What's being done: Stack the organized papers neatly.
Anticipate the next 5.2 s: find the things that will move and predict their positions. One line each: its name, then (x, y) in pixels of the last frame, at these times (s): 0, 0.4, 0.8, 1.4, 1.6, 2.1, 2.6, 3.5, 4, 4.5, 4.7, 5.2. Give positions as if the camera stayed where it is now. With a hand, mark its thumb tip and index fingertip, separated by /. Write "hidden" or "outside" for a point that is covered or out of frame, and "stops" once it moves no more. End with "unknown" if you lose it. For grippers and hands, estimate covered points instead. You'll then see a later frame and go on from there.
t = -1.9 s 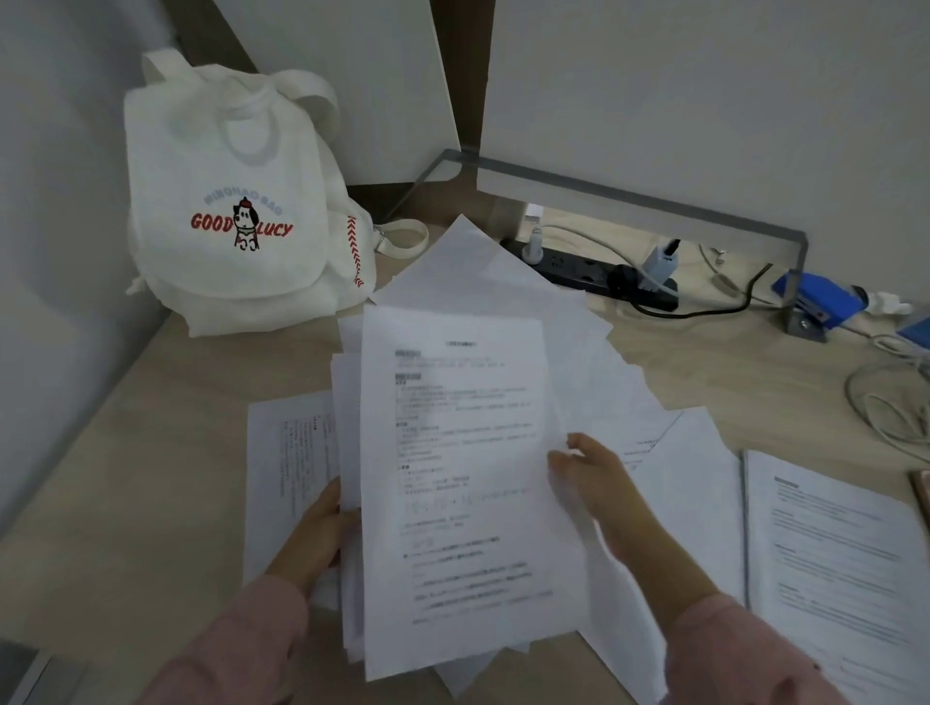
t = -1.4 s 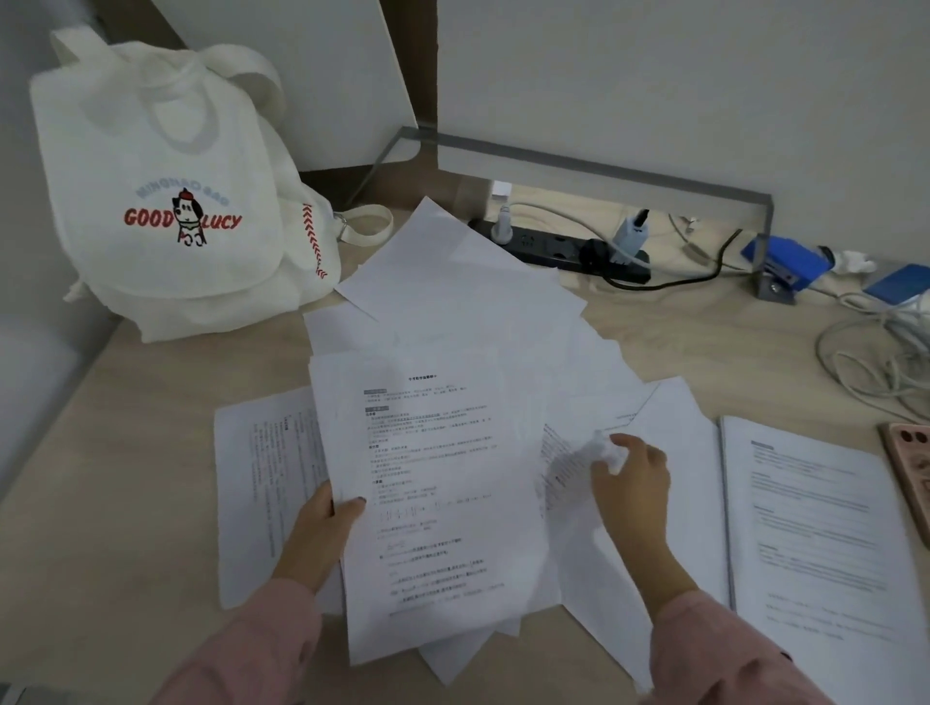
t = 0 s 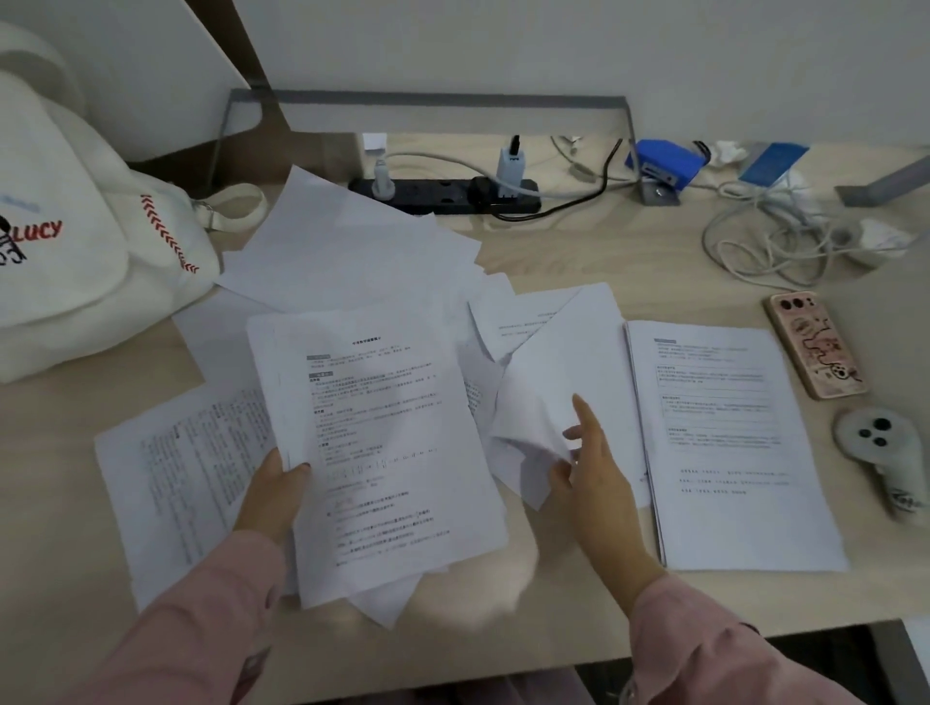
bundle of printed papers: (378, 451) (379, 457) (353, 465) (352, 459) (354, 463) (346, 464) (354, 439) (361, 461) (353, 463) (357, 469) (365, 475) (384, 457)
printed worksheet with title: (385, 451) (385, 456) (361, 464) (359, 458) (362, 462) hidden hidden hidden hidden hidden hidden hidden
printed sheet with text boxes: (567, 392) (529, 300) (403, 358) (480, 368) (517, 350) (380, 397) (337, 420) (340, 439) (317, 378) hidden hidden hidden
densely printed sheet: hidden hidden (301, 360) (369, 386) (433, 341) (433, 341) (433, 341) (366, 304) (399, 448) (352, 470) (350, 476) (380, 461)
printed sheet with text boxes: hidden (500, 376) (500, 376) (500, 376) (500, 376) (500, 376) (500, 376) (500, 376) (500, 376) (500, 376) (500, 376) (522, 388)
left hand: (307, 463)/(306, 438) (304, 463)/(305, 437) (276, 465)/(280, 440) (274, 464)/(277, 443) (276, 464)/(278, 444) (285, 455)/(284, 433) (290, 465)/(288, 436) (287, 480)/(289, 452) (287, 487)/(287, 451) (310, 461)/(301, 442) (300, 470)/(300, 452) (315, 465)/(316, 439)
right hand: (558, 461)/(573, 395) (540, 368)/(522, 342) (450, 416)/(422, 405) (566, 400)/(557, 394) (589, 390)/(582, 376) (433, 467)/(424, 472) (525, 425)/(523, 424) (507, 329)/(493, 311) (513, 373)/(505, 368) (403, 351)/(385, 339) (410, 347)/(403, 311) (555, 393)/(593, 353)

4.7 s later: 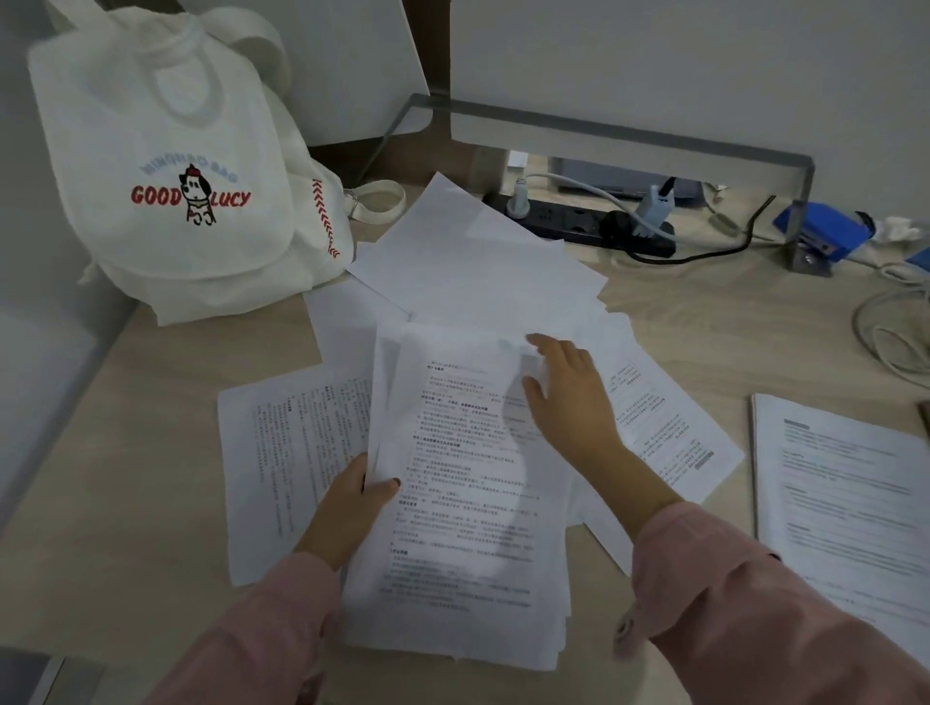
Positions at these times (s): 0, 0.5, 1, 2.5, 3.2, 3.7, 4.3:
bundle of printed papers: (462, 494) (479, 478) (487, 485) (480, 449) (492, 482) (551, 259) (574, 377)
densely printed sheet: (465, 497) (487, 485) (495, 488) (489, 413) hidden hidden hidden
printed sheet with text boxes: (654, 429) (642, 444) (671, 454) (551, 556) (494, 504) (581, 296) (580, 390)
left hand: (399, 472)/(402, 454) (413, 470)/(417, 444) (416, 472)/(420, 449) (380, 431)/(416, 456) (429, 455)/(432, 417) (425, 328)/(435, 303) (464, 380)/(448, 387)
right hand: (531, 374)/(530, 336) (665, 453)/(713, 419) (705, 454)/(710, 445) (624, 436)/(626, 450) (553, 388)/(593, 349) (675, 331)/(672, 286) (671, 385)/(665, 355)

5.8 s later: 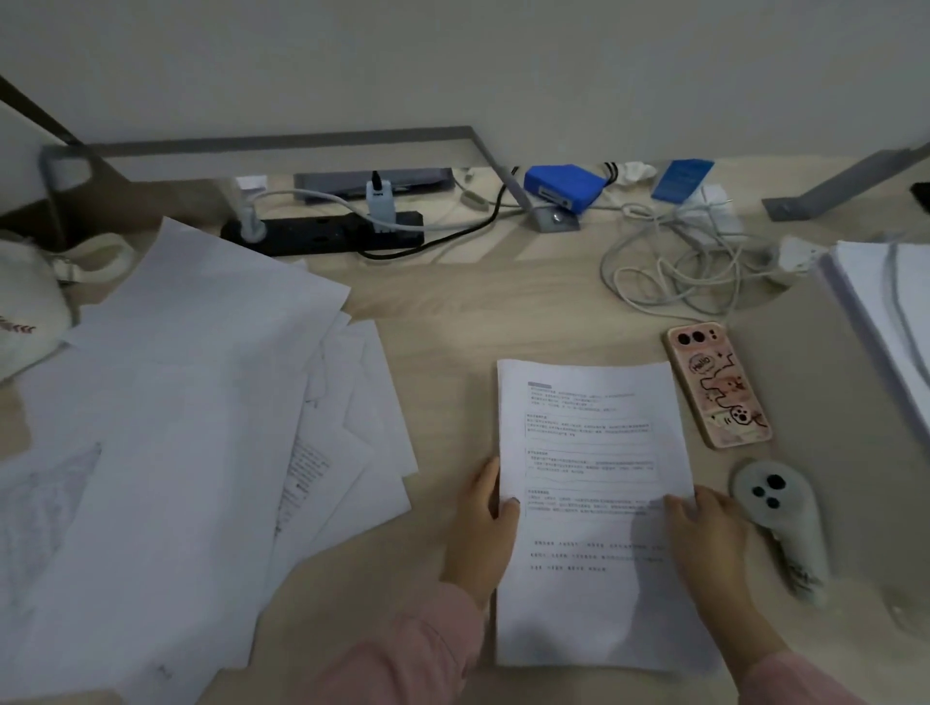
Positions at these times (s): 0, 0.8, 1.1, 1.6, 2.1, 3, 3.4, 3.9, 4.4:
bundle of printed papers: (599, 509) (524, 465) (514, 461) stops
printed sheet with text boxes: (599, 509) (524, 465) (526, 468) hidden hidden hidden hidden hidden hidden
neat stack of printed papers: (599, 516) (524, 472) (524, 473) hidden hidden hidden hidden hidden hidden
sheaf of densely printed papers: (167, 501) (167, 501) (167, 501) (167, 501) (67, 500) (66, 503) (48, 540) (156, 515) (140, 562)
densely printed sheet: (305, 472) (305, 472) (305, 472) (305, 472) (305, 472) (305, 472) (305, 472) (305, 472) (278, 507)
left hand: (514, 498)/(520, 449) (451, 465)/(430, 426) (393, 463)/(394, 423) (85, 560)/(17, 531) (16, 485)/(48, 451) (17, 576)/(46, 554) (65, 613)/(85, 670) (133, 465)/(141, 404) (99, 473)/(114, 452)
right hand: (671, 503)/(673, 510) (588, 450)/(596, 428) (565, 453)/(587, 411) (263, 502)/(284, 476) (114, 428)/(103, 410) (242, 520)/(286, 491) (247, 516)/(292, 476) (312, 480)/(359, 440) (323, 512)/(315, 486)

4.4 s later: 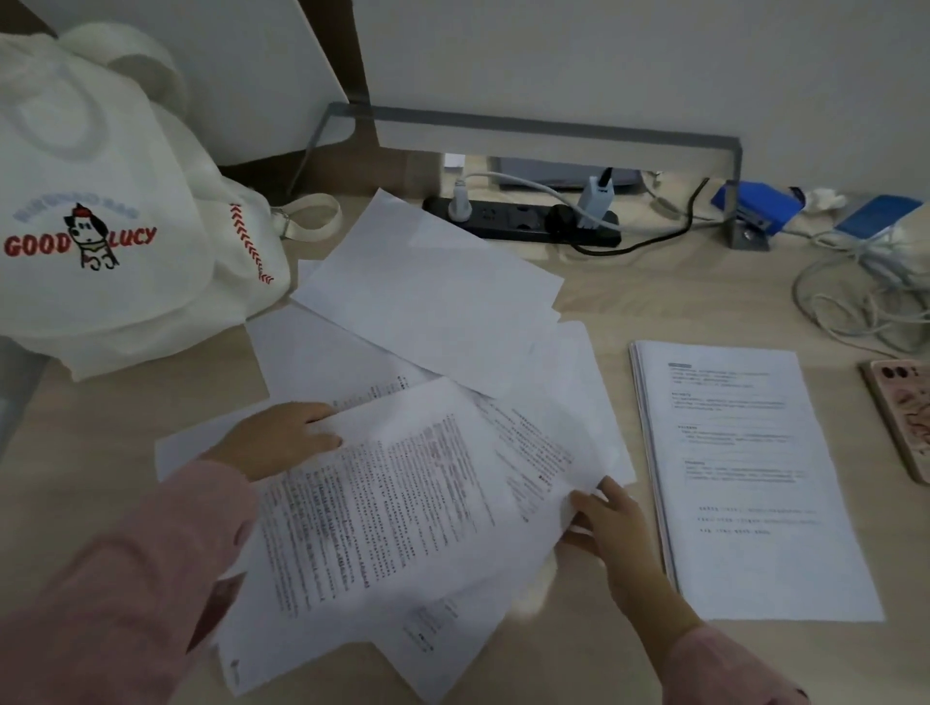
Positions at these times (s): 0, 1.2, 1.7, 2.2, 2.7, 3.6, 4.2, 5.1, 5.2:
sheaf of densely printed papers: (371, 523) (341, 508) (368, 566) (361, 531) (342, 508) (356, 512) (364, 501) (317, 517) (321, 517)
densely printed sheet: (523, 487) (534, 347) (377, 451) (361, 486) (334, 503) (356, 512) hidden hidden hidden
printed sheet with blank back: (429, 294) (429, 294) (429, 294) (429, 294) (433, 299) (444, 341) (394, 471) (320, 507) (324, 508)
printed worksheet with title: hidden hidden hidden hidden hidden hidden (426, 349) (384, 386) (383, 387)
left hand: (345, 432)/(341, 412) (258, 524)/(261, 510) (326, 503)/(313, 481) (304, 503)/(287, 480) (271, 517)/(262, 489) (305, 511)/(299, 494) (301, 500)/(298, 487) (250, 539)/(237, 515) (255, 540)/(244, 516)
right hand: (572, 498)/(559, 472) (628, 434)/(623, 418) (456, 548)/(439, 569) (465, 522)/(467, 548) (484, 397)/(481, 357) (589, 364)/(569, 340) (518, 501)/(503, 478) (449, 456)/(449, 451) (448, 461)/(450, 454)

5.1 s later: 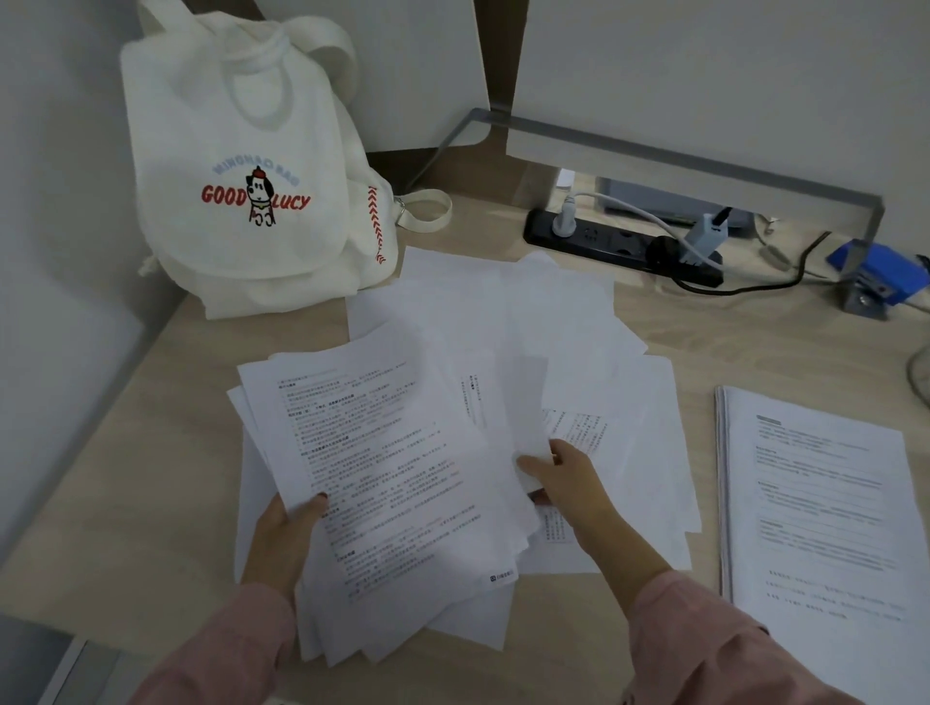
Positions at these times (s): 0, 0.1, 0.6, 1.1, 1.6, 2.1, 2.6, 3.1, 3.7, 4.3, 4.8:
sheaf of densely printed papers: (385, 487) (388, 488) (395, 494) (429, 493) (412, 506) (426, 497) (342, 495) (387, 495) (408, 520) (414, 552) (425, 516)
printed sheet with blank back: (385, 480) (387, 482) (395, 492) (446, 497) (427, 515) hidden hidden hidden hidden hidden hidden
printed worksheet with title: (472, 378) (471, 379) (516, 389) (607, 325) (538, 443) (457, 461) (356, 486) (397, 487) (411, 528) (398, 583) hidden
densely printed sheet: hidden hidden hidden hidden hidden hidden (465, 440) (548, 399) (666, 356) (487, 440) (432, 516)
left hand: (328, 492)/(317, 468) (332, 494)/(322, 471) (340, 495)/(331, 470) (379, 484)/(368, 467) (389, 499)/(382, 480) (383, 496)/(380, 473) (265, 506)/(265, 489) (310, 497)/(312, 476) (339, 495)/(345, 474) (317, 479)/(331, 475) (380, 468)/(378, 454)
right hand: (521, 458)/(520, 454) (519, 463)/(521, 457) (609, 445)/(599, 447) (679, 393)/(661, 375) (515, 548)/(496, 529) (454, 589)/(413, 557) (523, 443)/(528, 419) (641, 386)/(636, 382) (779, 445)/(757, 434) (614, 445)/(607, 454) (488, 373)/(470, 363)

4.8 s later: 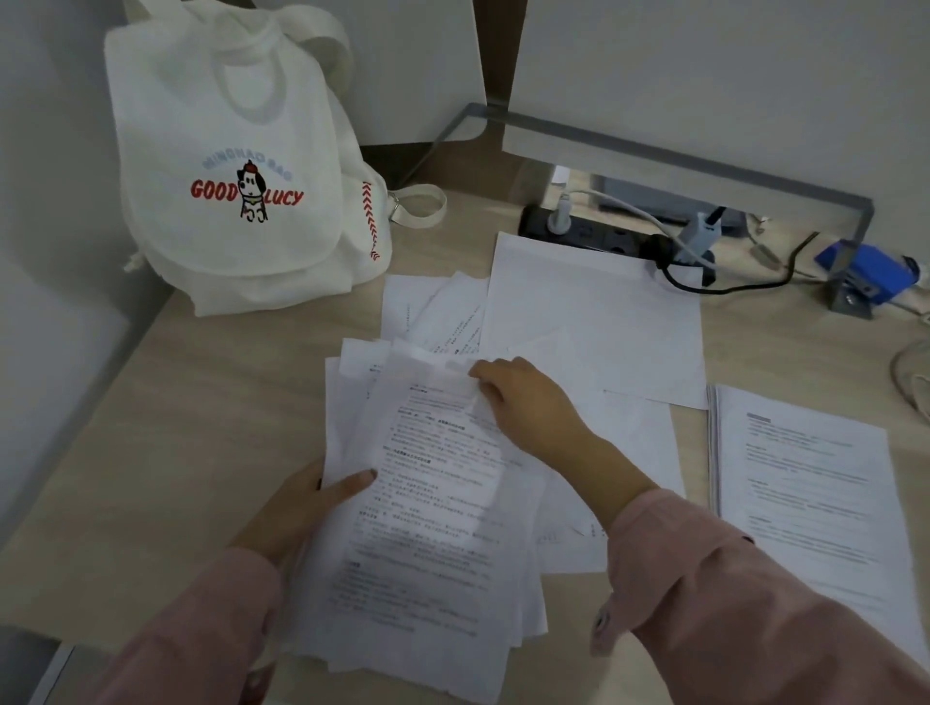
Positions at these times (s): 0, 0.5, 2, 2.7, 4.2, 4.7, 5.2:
sheaf of densely printed papers: (421, 516) (391, 505) (421, 514) (436, 502) (442, 490) (405, 486) (406, 478)
densely printed sheet: (429, 516) (391, 510) (421, 565) hidden hidden hidden hidden
printed sheet with blank back: (567, 422) (561, 415) (476, 463) (471, 479) (458, 473) (406, 478) (397, 466)
left hand: (377, 469)/(374, 454) (328, 475)/(331, 456) (349, 472)/(357, 470) (382, 496)/(376, 462) (391, 484)/(381, 467) (327, 492)/(321, 466) (330, 483)/(328, 468)
right hand: (485, 373)/(467, 363) (587, 403)/(620, 386) (506, 561)/(490, 554) (547, 432)/(560, 421) (501, 602)/(497, 620) (594, 406)/(608, 359) (618, 350)/(623, 357)

